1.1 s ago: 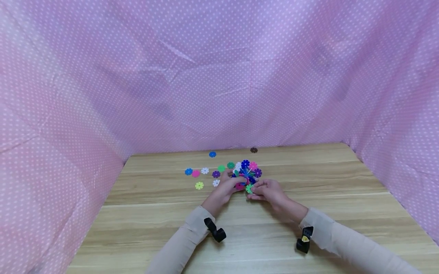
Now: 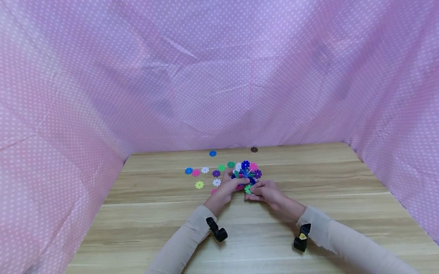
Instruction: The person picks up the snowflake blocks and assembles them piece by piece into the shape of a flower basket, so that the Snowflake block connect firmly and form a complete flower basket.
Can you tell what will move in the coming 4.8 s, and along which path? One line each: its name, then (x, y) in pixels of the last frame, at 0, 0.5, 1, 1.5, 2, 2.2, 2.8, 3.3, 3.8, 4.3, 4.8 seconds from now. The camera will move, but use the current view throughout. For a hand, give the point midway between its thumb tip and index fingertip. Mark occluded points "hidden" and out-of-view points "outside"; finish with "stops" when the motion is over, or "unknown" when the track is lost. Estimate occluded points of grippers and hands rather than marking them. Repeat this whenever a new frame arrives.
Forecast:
multicolored snowflake block basket: (246, 176) (245, 175) (245, 175) (246, 177) (247, 181) (248, 182) (249, 184) (250, 186) (249, 185) stops
light green snowflake block: (248, 190) (248, 187) (247, 188) (244, 189) (243, 193) (243, 193) (242, 194) (241, 196) (240, 195) (241, 197) (245, 199)
brown snowflake block: (254, 149) (254, 149) (254, 149) (254, 149) (254, 149) (254, 149) (254, 149) (254, 149) (256, 153) (260, 159) (266, 165)
right hand: (251, 192) (250, 191) (249, 189) (258, 190) (267, 174) (266, 164) (259, 154) (254, 151) (254, 155) (261, 162) (267, 166)

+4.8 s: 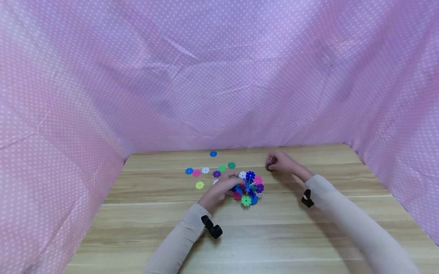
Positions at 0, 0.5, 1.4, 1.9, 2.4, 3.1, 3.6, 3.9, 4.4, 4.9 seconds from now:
light green snowflake block: (246, 201) (252, 200) (254, 202) (257, 205) (258, 201) (257, 201) (258, 200) (258, 199) (258, 196) (258, 195)
brown snowflake block: (268, 167) (266, 180) (262, 183) (262, 188) (257, 185) (255, 185) (255, 183) (254, 183) stops
left hand: (243, 182) (242, 185) (243, 191) (243, 189) stops
right hand: (268, 167) (267, 181) (260, 187) (261, 192) (257, 187) (255, 188) stops

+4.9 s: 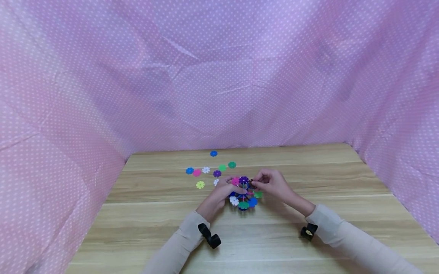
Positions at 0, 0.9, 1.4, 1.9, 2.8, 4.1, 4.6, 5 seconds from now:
multicolored snowflake block basket: (244, 194) (247, 195) (246, 194) (241, 198) (236, 199) (235, 196) (238, 195) (238, 194)
light green snowflake block: (259, 195) (260, 196) (259, 195) (255, 195) (243, 188) (240, 183) (243, 182) hidden
brown snowflake block: (252, 181) (254, 182) (253, 182) (246, 184) (236, 184) (232, 181) (235, 179) (235, 180)
dark green snowflake block: (232, 165) (232, 165) (232, 165) (232, 165) (232, 165) (240, 172) (246, 175) (243, 179)
left hand: (242, 186) (245, 187) (244, 186) (242, 191) (231, 193) (231, 189) (235, 188) (236, 189)
right hand: (253, 186) (254, 186) (253, 185) (244, 185) (232, 171) (239, 174) (245, 175) (244, 180)

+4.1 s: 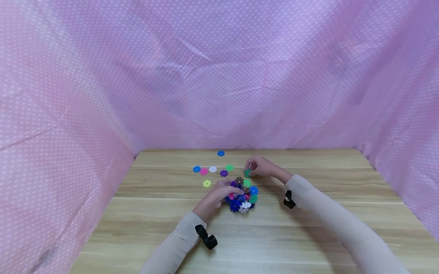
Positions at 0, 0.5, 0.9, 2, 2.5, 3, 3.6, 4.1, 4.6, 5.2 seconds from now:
multicolored snowflake block basket: (241, 196) (245, 195) (245, 194) (247, 195) (247, 195) (247, 195) (247, 195) (249, 196) (253, 195) (257, 187)
brown snowflake block: (239, 181) (243, 180) (243, 180) (244, 180) (244, 180) (243, 180) (242, 181) (244, 181) (250, 180) (250, 174)
dark green snowflake block: (247, 173) (253, 175) (251, 180) (252, 181) (252, 181) (250, 181) (249, 182) (251, 183) (256, 181) (258, 174)
right hand: (246, 174) (253, 176) (251, 181) (252, 180) (252, 180) (250, 181) (248, 182) (249, 183) (256, 180) (268, 180)

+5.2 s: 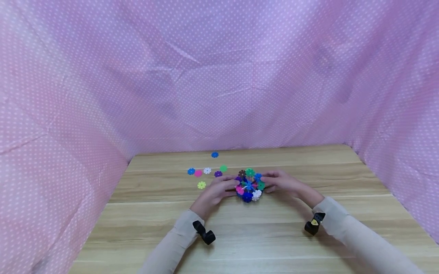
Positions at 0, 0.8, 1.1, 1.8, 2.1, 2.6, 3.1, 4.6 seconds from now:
multicolored snowflake block basket: (250, 186) (259, 172) stops
brown snowflake block: (242, 174) (252, 161) stops
dark green snowflake block: (250, 173) (259, 161) stops
left hand: (237, 182) (246, 166) (246, 167) (247, 167) (247, 167) (242, 166) (220, 163) (211, 197)
right hand: (260, 179) (269, 167) (269, 167) (269, 165) (269, 165) (270, 164) (267, 152) (221, 190)

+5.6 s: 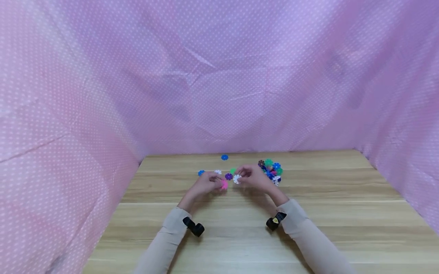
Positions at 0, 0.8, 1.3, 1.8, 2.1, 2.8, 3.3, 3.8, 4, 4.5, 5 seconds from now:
pink snowflake block: (224, 185) (229, 174) (231, 173) (231, 174) (231, 174) (220, 170) (215, 169) (216, 169) (216, 169) (218, 168) (221, 173)
white snowflake block: (237, 179) (235, 171) (237, 171) (236, 171) (236, 171) (226, 169) (222, 169) (222, 170) (223, 169) (224, 168) (227, 172)
purple snowflake block: (228, 177) (228, 177) (228, 177) (228, 177) (228, 177) (228, 177) (229, 176) (233, 179) (233, 170) (232, 166) (233, 170)
left hand: (222, 185) (228, 173) (229, 172) (231, 173) (230, 173) (220, 171) (215, 171) (216, 172) (217, 171) (219, 171) (223, 173)
right hand: (235, 179) (235, 171) (235, 171) (235, 170) (234, 171) (233, 174) (226, 179) (232, 178) (232, 170) stops

